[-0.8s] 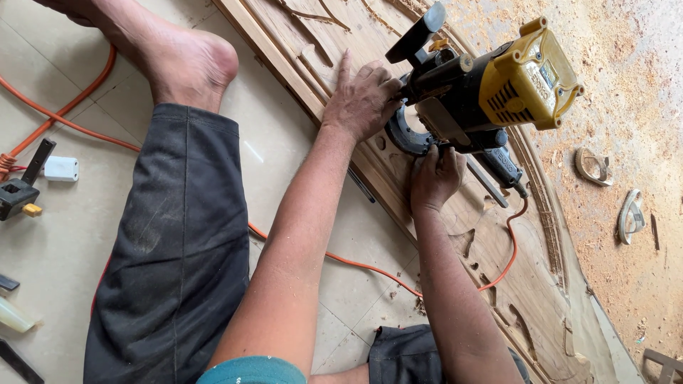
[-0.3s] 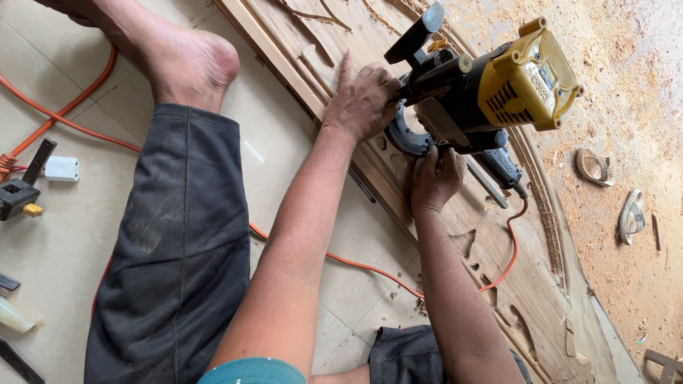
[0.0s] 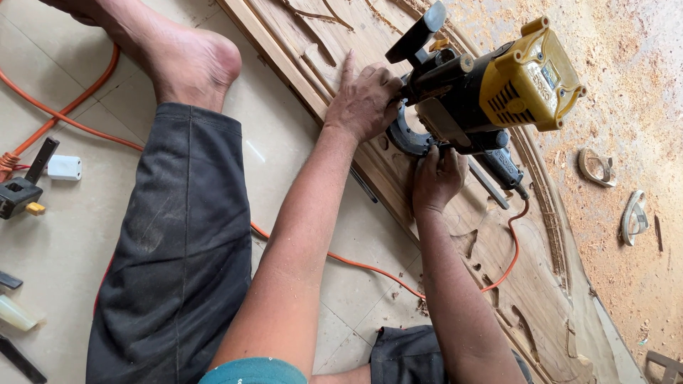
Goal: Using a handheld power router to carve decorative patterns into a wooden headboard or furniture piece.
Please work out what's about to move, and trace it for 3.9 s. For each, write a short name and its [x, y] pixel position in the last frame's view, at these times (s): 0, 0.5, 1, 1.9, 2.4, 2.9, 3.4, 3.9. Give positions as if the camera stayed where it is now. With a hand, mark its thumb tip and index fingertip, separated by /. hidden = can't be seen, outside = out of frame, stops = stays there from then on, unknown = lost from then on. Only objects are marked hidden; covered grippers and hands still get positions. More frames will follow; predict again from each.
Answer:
yellow and black power router: [477, 94] [477, 95] [475, 93] [480, 92] [485, 51] stops
left hand: [398, 100]/[398, 86] [391, 104]/[400, 81] [397, 99]/[396, 84] [402, 101]/[405, 83] [271, 319]/[263, 277] outside outside outside
right hand: [435, 147]/[434, 151] [435, 149]/[438, 150] [434, 146]/[436, 148] [441, 143]/[450, 142] [466, 249]/[467, 230] outside/[486, 369] [410, 370]/[412, 338] [383, 381]/[411, 276]

